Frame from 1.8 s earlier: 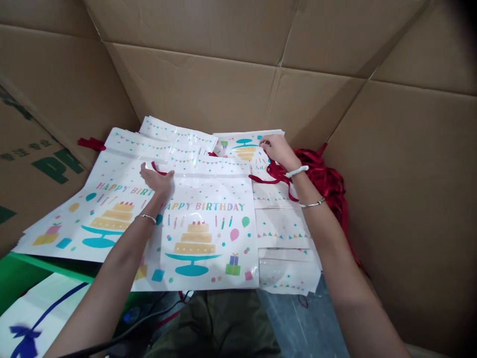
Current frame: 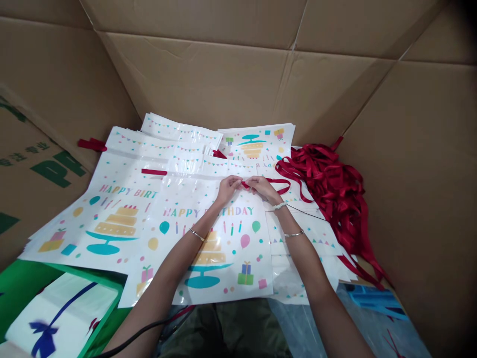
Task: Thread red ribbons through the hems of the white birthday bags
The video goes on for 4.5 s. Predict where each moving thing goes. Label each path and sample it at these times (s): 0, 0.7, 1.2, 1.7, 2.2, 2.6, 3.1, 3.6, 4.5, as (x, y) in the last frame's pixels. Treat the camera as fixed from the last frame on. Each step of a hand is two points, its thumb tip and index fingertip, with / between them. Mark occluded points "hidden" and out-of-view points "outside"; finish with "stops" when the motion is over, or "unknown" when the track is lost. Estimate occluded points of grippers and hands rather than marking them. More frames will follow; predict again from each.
red ribbon: hidden hidden (281, 165) (291, 165) (293, 166) (293, 166) (292, 166) (292, 167) (287, 167)
right hand: (244, 182)/(246, 185) (242, 186)/(248, 186) (270, 170)/(274, 176) (293, 162)/(295, 167) (294, 162)/(296, 168) (294, 162)/(296, 168) (293, 163)/(296, 168) (292, 163)/(296, 169) (254, 166)/(258, 171)

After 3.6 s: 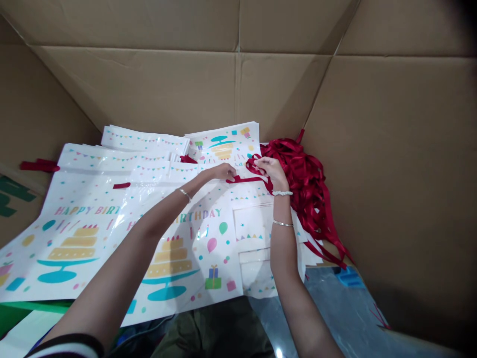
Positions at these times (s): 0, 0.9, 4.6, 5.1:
red ribbon: (244, 180) (235, 183) (229, 188) (229, 188)
red ribbon: (253, 164) (248, 165) (244, 183) hidden
left hand: (233, 180)/(234, 181) (230, 191)/(233, 191) stops
right hand: (251, 161)/(257, 166) (216, 168)/(222, 172) (224, 179)/(233, 183) unknown

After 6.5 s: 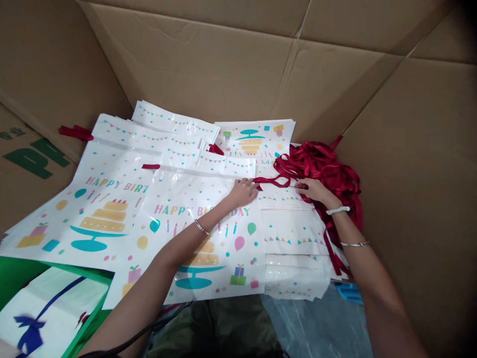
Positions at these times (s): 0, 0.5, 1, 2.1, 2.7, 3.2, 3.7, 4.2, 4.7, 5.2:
thin metal threading rod: (283, 187) (280, 184) (277, 183) (277, 178) (270, 179) (268, 183) hidden hidden hidden hidden
right hand: (298, 189)/(296, 190) (295, 185)/(293, 187) (292, 184)/(293, 186) (291, 180)/(291, 182) (283, 182)/(284, 183) (277, 183)/(278, 184) (272, 178)/(282, 182) (285, 181)/(290, 182) (293, 184)/(301, 187) unknown

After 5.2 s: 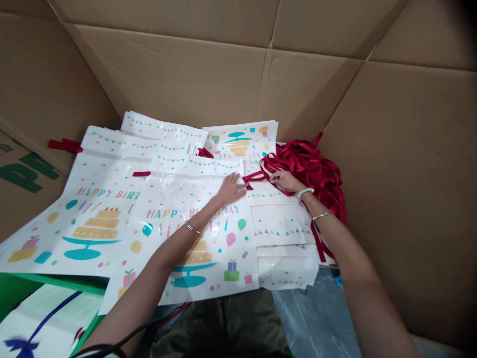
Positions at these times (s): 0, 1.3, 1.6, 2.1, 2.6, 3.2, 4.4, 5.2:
red ribbon: (249, 187) (249, 187) (249, 187) (249, 187) (249, 187) (249, 187) (141, 176) hidden
left hand: (245, 191)/(247, 186) (245, 192)/(248, 186) (245, 192)/(248, 186) (246, 191)/(247, 187) (245, 191)/(246, 187) (199, 170)/(202, 170) (146, 177)/(147, 175) (147, 174)/(148, 174)

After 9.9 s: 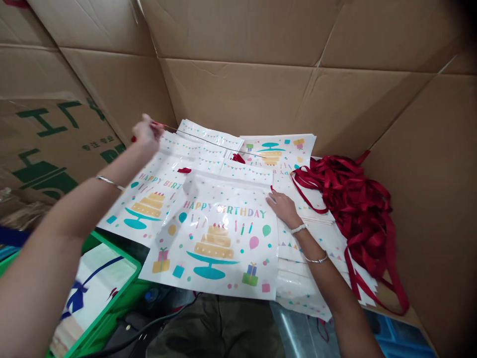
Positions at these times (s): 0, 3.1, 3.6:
white birthday bag: (217, 227) (227, 227) (227, 227)
red ribbon: (184, 171) (281, 193) (282, 194)
red ribbon: (271, 188) (192, 167) (192, 168)
right hand: (268, 198)/(268, 198) (280, 186)/(281, 191) unknown

